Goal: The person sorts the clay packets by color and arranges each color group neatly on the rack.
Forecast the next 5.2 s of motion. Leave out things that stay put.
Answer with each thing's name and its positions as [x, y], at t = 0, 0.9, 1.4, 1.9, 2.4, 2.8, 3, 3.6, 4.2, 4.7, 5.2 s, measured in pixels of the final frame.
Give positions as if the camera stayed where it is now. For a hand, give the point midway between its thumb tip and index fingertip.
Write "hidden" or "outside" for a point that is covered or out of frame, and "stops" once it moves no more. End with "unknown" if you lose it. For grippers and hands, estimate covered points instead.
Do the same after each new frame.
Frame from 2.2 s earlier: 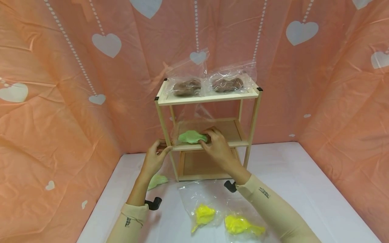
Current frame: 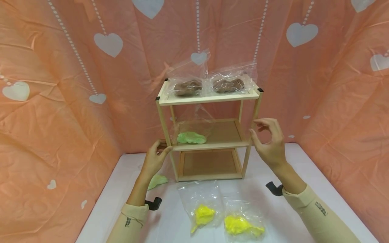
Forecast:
green clay in clear bag: [157, 180] [157, 180] [157, 180] [157, 180] [157, 180] [156, 180] [156, 180] [155, 180] [150, 180] [145, 170] [140, 162]
left hand: [169, 145] [169, 145] [164, 153] [153, 169] [147, 180] [146, 183] [146, 184] [146, 185] [140, 181] [133, 174] [128, 169]
right hand: [250, 127] [252, 116] stops

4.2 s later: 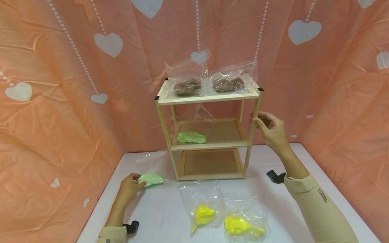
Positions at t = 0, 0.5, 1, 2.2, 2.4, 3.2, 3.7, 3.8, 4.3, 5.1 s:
green clay in clear bag: [150, 179] [145, 169] [140, 162] [167, 164] [178, 165] [200, 156] [207, 151] [208, 148] [210, 138] [218, 133]
left hand: [141, 180] [134, 172] [128, 168] [155, 170] [165, 171] [186, 160] [194, 154] [194, 152] [198, 141] [208, 136]

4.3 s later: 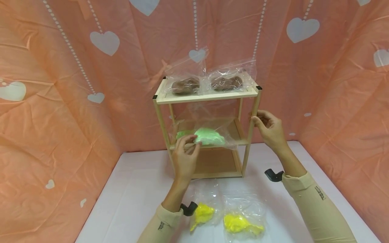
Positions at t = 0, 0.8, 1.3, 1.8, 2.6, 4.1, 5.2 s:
green clay in clear bag: [208, 136] [217, 131] [221, 132] stops
left hand: [197, 140] [206, 134] [210, 135] [209, 135] [204, 143] [193, 192] [198, 216]

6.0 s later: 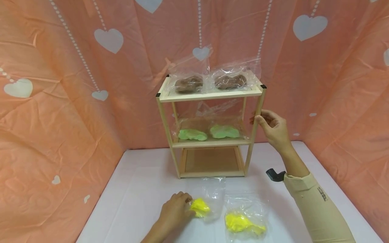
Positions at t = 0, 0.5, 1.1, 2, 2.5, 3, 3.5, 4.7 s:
rounded yellow clay in clear bag: [200, 207] [198, 207] [197, 206] [203, 190] [210, 178] [217, 174] [222, 169] [227, 163]
left hand: [192, 209] [190, 207] [188, 204] [193, 189] [200, 179] [208, 174] [213, 170] [218, 166]

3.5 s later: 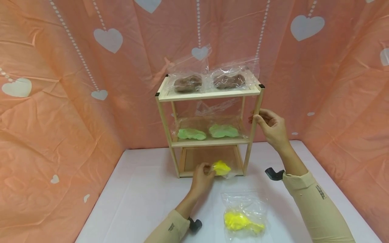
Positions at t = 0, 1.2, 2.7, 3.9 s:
rounded yellow clay in clear bag: [221, 168] [226, 162] stops
left hand: [212, 169] [217, 165] [220, 188] [229, 219]

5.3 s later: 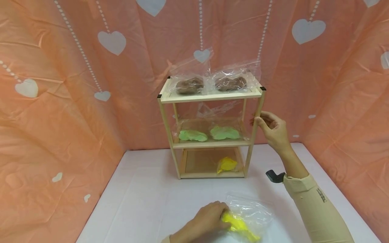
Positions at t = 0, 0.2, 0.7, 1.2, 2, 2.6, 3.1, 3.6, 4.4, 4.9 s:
elongated yellow clay in clear bag: [239, 224] [238, 225] [232, 220] [224, 206] [209, 185] [201, 176] [201, 172] [199, 168] [200, 164] [201, 163]
left hand: [228, 220] [226, 219] [223, 213] [213, 201] [198, 183] [188, 176] [188, 174] [187, 171] [189, 166] [189, 165]

